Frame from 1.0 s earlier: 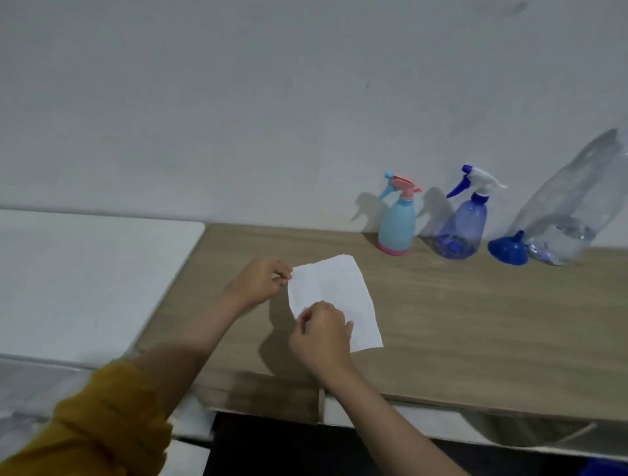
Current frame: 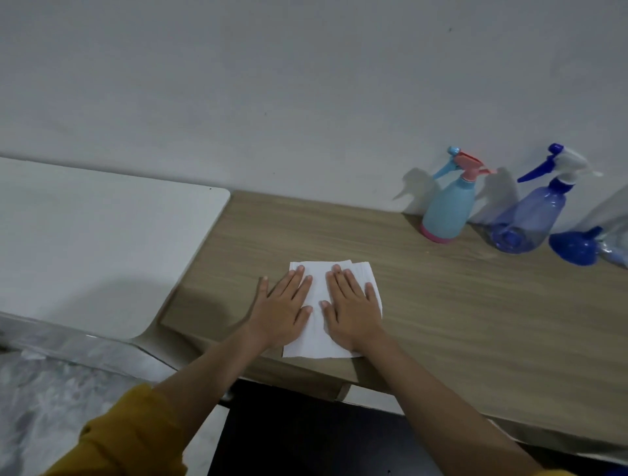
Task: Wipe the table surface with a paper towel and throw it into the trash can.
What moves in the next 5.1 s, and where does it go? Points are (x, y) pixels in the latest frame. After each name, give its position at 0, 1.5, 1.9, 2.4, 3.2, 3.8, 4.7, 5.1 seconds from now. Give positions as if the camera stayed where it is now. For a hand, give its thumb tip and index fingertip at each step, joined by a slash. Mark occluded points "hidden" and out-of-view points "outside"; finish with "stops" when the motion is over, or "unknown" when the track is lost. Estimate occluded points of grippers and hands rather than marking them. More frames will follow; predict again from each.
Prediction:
white paper towel: (329, 308) outside outside outside (424, 355) (286, 309) (434, 313) (602, 364)
left hand: (310, 304)/(308, 272) outside outside outside (407, 358)/(406, 318) (272, 321)/(268, 291) (421, 313)/(414, 280) (587, 361)/(575, 322)
right hand: (324, 298)/(332, 269) outside outside outside (421, 355)/(429, 318) (278, 312)/(280, 281) (441, 312)/(434, 279) (627, 372)/(592, 328)

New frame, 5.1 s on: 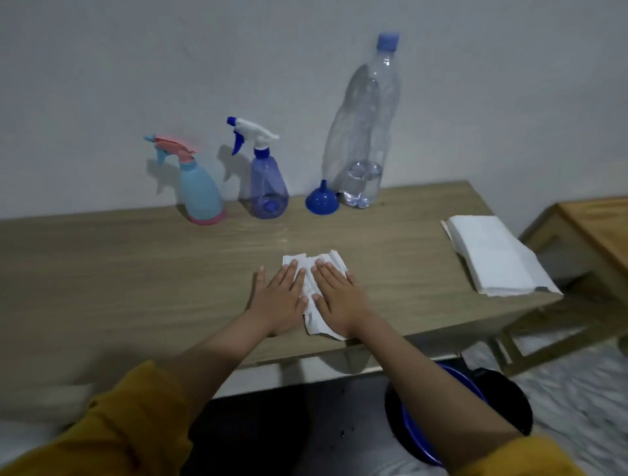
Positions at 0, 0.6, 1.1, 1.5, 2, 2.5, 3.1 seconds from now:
white paper towel: (317, 292) (448, 327) (556, 377) outside outside outside (620, 387)
left hand: (305, 293)/(302, 264) (436, 318)/(437, 301) (547, 349)/(566, 338) (621, 333)/(622, 338) outside outside (612, 383)/(610, 376)
right hand: (317, 293)/(316, 264) (459, 320)/(458, 307) (552, 344)/(557, 340) outside outside outside (621, 387)/(622, 385)

